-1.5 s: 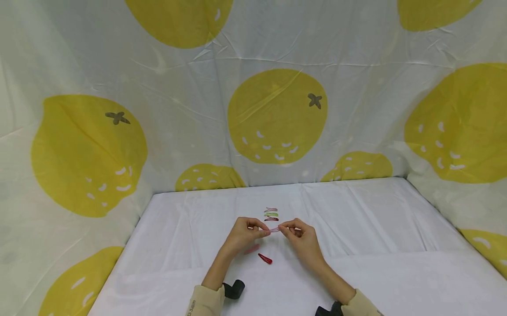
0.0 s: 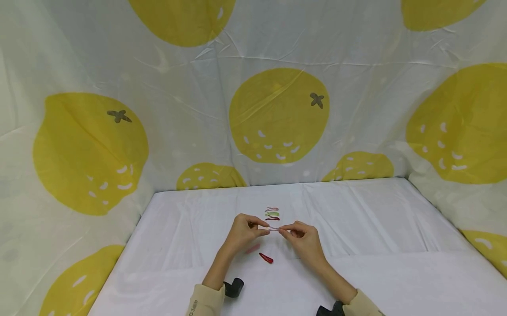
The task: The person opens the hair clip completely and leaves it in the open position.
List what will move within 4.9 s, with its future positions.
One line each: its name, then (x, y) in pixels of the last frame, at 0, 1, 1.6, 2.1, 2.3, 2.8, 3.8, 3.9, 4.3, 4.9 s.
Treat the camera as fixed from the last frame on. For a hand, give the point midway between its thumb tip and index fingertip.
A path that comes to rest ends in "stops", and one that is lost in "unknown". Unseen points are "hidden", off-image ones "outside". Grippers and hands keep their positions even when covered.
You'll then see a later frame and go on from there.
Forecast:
left hand: (264, 231) (263, 232) (260, 227) (261, 224) (261, 224) (261, 225) (254, 247) (255, 251) (254, 256) (258, 256)
right hand: (275, 233) (274, 234) (272, 227) (272, 223) (272, 224) (271, 224) (270, 241) (268, 247) (265, 261) (267, 259)

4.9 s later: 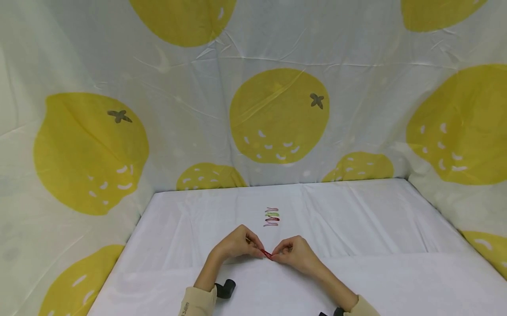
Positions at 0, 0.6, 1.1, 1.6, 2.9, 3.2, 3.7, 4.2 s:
red hair clip: (267, 255) (268, 253) (269, 251) (270, 245) (271, 241) (271, 240) (271, 235) (274, 237)
left hand: (258, 256) (260, 249) (261, 248) (261, 243) (263, 238) (263, 238) (262, 233) (264, 238)
right hand: (267, 260) (267, 259) (266, 258) (269, 253) (270, 248) (270, 246) (270, 238) (274, 240)

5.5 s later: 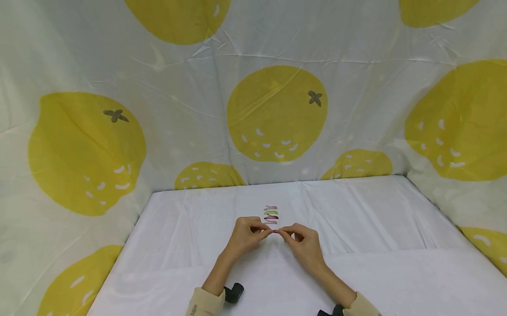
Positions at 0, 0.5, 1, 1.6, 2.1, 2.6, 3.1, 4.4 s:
left hand: (266, 233) (266, 232) (263, 234) (261, 234) (259, 231) (258, 228) (255, 230) (247, 252)
right hand: (274, 234) (274, 234) (274, 235) (271, 235) (268, 228) (269, 226) (269, 225) (266, 244)

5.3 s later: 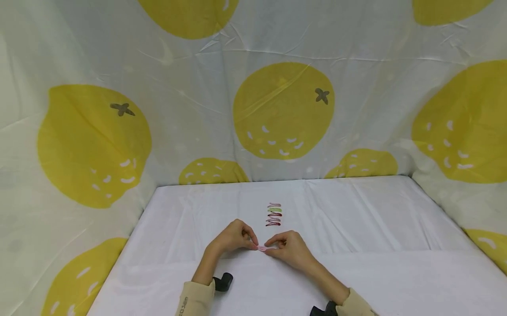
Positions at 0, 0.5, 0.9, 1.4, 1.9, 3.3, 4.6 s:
pink hair clip: (261, 248) (262, 247) (262, 246) (262, 246) (263, 245) (265, 238) (269, 235)
left hand: (251, 248) (253, 248) (251, 247) (252, 247) (251, 247) (254, 241) (259, 236)
right hand: (259, 250) (259, 248) (261, 248) (260, 249) (262, 246) (265, 239) (268, 239)

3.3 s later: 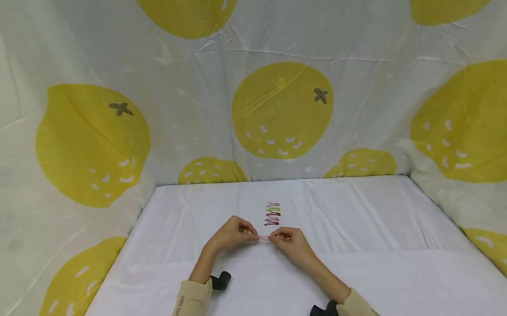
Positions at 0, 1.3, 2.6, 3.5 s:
pink hair clip: (264, 238) (267, 234) (268, 234) (269, 226)
left hand: (253, 240) (258, 236) (258, 235) (260, 229)
right hand: (264, 239) (267, 238) (269, 237) (270, 228)

